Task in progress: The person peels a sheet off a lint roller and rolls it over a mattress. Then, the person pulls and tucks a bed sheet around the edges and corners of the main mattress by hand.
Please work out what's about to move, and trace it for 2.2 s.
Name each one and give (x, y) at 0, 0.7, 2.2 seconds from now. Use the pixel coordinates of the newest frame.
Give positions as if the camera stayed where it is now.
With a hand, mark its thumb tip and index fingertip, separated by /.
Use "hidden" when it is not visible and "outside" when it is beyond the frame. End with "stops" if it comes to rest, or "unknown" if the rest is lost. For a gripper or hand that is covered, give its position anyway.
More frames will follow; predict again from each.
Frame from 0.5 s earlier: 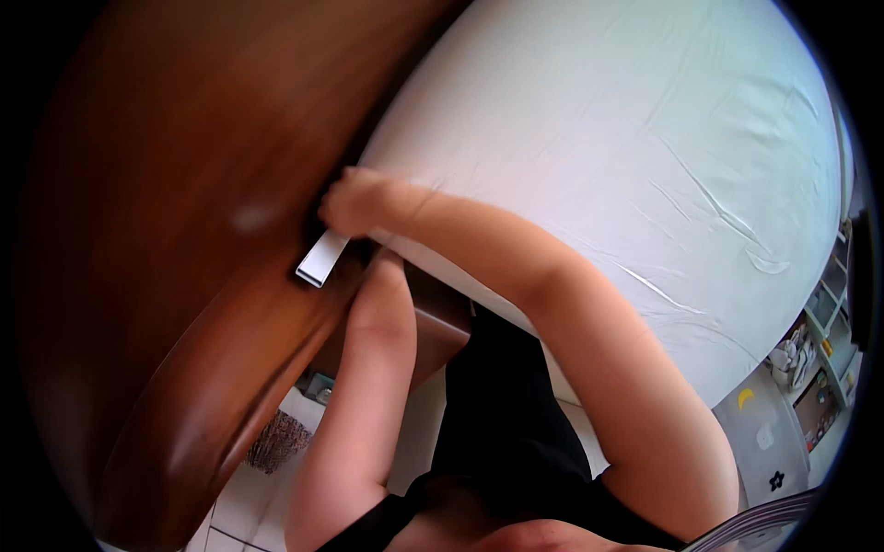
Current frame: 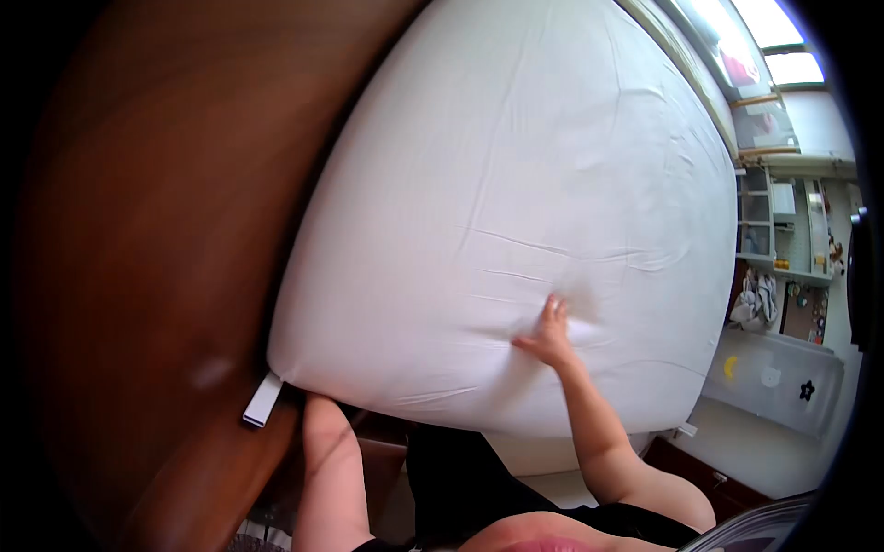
white bed sheet: (518, 221) (563, 247) (683, 357)
left hand: (299, 349)/(303, 337) (344, 387)/(311, 373) (441, 538)/(436, 525)
right hand: (520, 336)/(558, 292) (518, 353)/(548, 317) outside

